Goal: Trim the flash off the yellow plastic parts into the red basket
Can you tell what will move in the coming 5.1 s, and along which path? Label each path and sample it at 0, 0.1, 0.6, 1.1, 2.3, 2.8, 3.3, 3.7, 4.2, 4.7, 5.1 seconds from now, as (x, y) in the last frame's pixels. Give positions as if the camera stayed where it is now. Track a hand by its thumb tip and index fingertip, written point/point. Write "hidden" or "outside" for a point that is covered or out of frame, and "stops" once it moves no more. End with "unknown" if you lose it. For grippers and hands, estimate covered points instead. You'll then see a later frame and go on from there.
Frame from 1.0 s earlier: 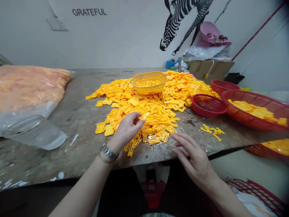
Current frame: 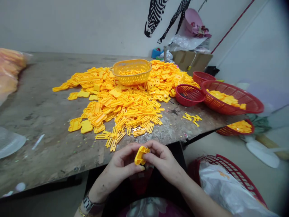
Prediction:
yellow plastic housing plate: (141, 156) (141, 156) (133, 151) (135, 151) (136, 146) stops
slotted yellow plastic strip: hidden hidden hidden hidden (170, 122) (183, 113) (185, 111) (184, 111) stops
left hand: (143, 166)/(146, 149) (144, 167)/(147, 152) (135, 153)/(139, 143) (137, 150)/(140, 145) (139, 146)/(140, 143) stops
right hand: (142, 155)/(142, 154) (142, 157)/(142, 153) (155, 134)/(151, 129) (154, 132)/(152, 130) (175, 125)/(171, 123) (187, 116)/(185, 115) (189, 112)/(187, 112) (188, 112)/(187, 112) (185, 113)/(184, 113) (184, 112)/(182, 112) (186, 114)/(183, 113)

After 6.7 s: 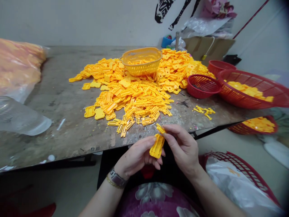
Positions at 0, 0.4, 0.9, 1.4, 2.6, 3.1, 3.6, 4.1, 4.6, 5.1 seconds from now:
yellow plastic housing plate: (157, 146) (160, 147) (160, 142) (159, 138) (147, 134) (148, 135) (149, 135) (149, 134) (149, 136) (152, 139)
slotted yellow plastic strip: (161, 129) (159, 128) (162, 126) (161, 126) (153, 137) (153, 137) (153, 138) (153, 141) (153, 144) (154, 144)
left hand: (155, 139)/(163, 144) (154, 137)/(166, 142) (166, 155)/(164, 134) (160, 145)/(161, 132) (142, 131)/(148, 124) (143, 132)/(150, 125) (145, 132)/(151, 126) (147, 135)/(150, 126) (150, 137)/(152, 128) (154, 141)/(157, 129)
right hand: (167, 136)/(164, 129) (165, 135)/(163, 127) (168, 132)/(165, 125) (167, 133)/(164, 126) (162, 147)/(156, 139) (161, 147)/(155, 139) (160, 147)/(155, 140) (157, 148)/(151, 138) (156, 151)/(150, 139) (154, 152)/(154, 130)

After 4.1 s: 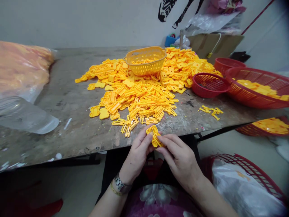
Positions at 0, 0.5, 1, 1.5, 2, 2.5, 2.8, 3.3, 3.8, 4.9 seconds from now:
yellow plastic housing plate: (154, 134) (154, 136) (157, 140) (158, 141) (156, 143) (155, 146) (151, 143) (143, 136) stops
slotted yellow plastic strip: (158, 141) (158, 144) (159, 145) (160, 146) (159, 149) (158, 153) (153, 153) (146, 145) stops
left hand: (152, 135)/(155, 126) (155, 137)/(156, 128) (159, 142)/(162, 129) (161, 142)/(163, 135) (161, 145)/(163, 135) (160, 149)/(161, 138) (156, 147)/(155, 140) (149, 140)/(146, 133) stops
right hand: (162, 149)/(156, 139) (161, 151)/(155, 139) (159, 153)/(159, 130) (158, 154)/(159, 132) (157, 159)/(158, 133) (155, 164)/(157, 135) (169, 151)/(166, 135) (186, 118)/(180, 115) (195, 104)/(190, 104) (183, 100)/(179, 99)

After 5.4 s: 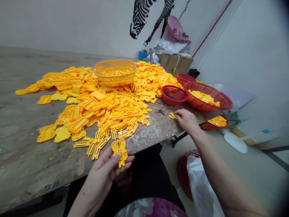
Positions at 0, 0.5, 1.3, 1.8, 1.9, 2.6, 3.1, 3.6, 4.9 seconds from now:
yellow plastic housing plate: (119, 150) (121, 150) (131, 148) (134, 148) (134, 148) (134, 149) (133, 150) (135, 153) (136, 156)
slotted yellow plastic strip: (121, 160) (123, 160) (133, 157) (134, 158) (135, 159) (135, 159) (133, 162) (134, 165) (136, 167)
small yellow plastic pin: hidden hidden (150, 135) (141, 145) (141, 146) (141, 144) (144, 142) (139, 149) (137, 151)
left hand: (125, 153)/(124, 147) (126, 152)/(126, 147) (134, 152)/(136, 145) (136, 151)/(140, 145) (136, 152)/(141, 145) (137, 152)/(140, 143) (136, 153)/(137, 146) (136, 155)/(139, 148) (138, 159)/(141, 151)
right hand: (176, 115)/(174, 115) (175, 116)/(174, 117) (155, 134)/(151, 135) (148, 144)/(142, 146) (148, 145)/(142, 147) (144, 142)/(141, 141) (147, 139)/(148, 137) (144, 144)/(143, 144) (142, 147)/(140, 149)

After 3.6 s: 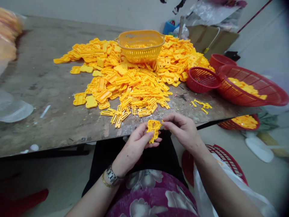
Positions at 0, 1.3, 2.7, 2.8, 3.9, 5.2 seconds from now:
left hand: (156, 131)/(158, 126) (157, 135)/(159, 129) (158, 135)/(159, 129) (158, 136)/(159, 130) (160, 137)/(160, 130) (159, 135)/(159, 131)
right hand: (164, 123)/(163, 123) (161, 125)/(159, 127) (161, 126)/(158, 127) (160, 126)/(158, 128) (163, 127)/(160, 126) (159, 131)/(155, 130)

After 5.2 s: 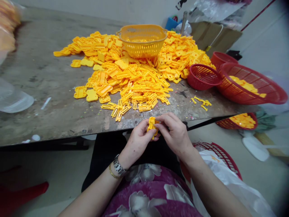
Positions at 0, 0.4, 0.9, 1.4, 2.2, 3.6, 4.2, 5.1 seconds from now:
right hand: (159, 124)/(155, 123) (158, 124)/(157, 126) (161, 121)/(161, 125) (162, 120)/(163, 124) (161, 121)/(162, 126) (161, 123)/(159, 123) (160, 120)/(156, 121) (157, 121)/(156, 123)

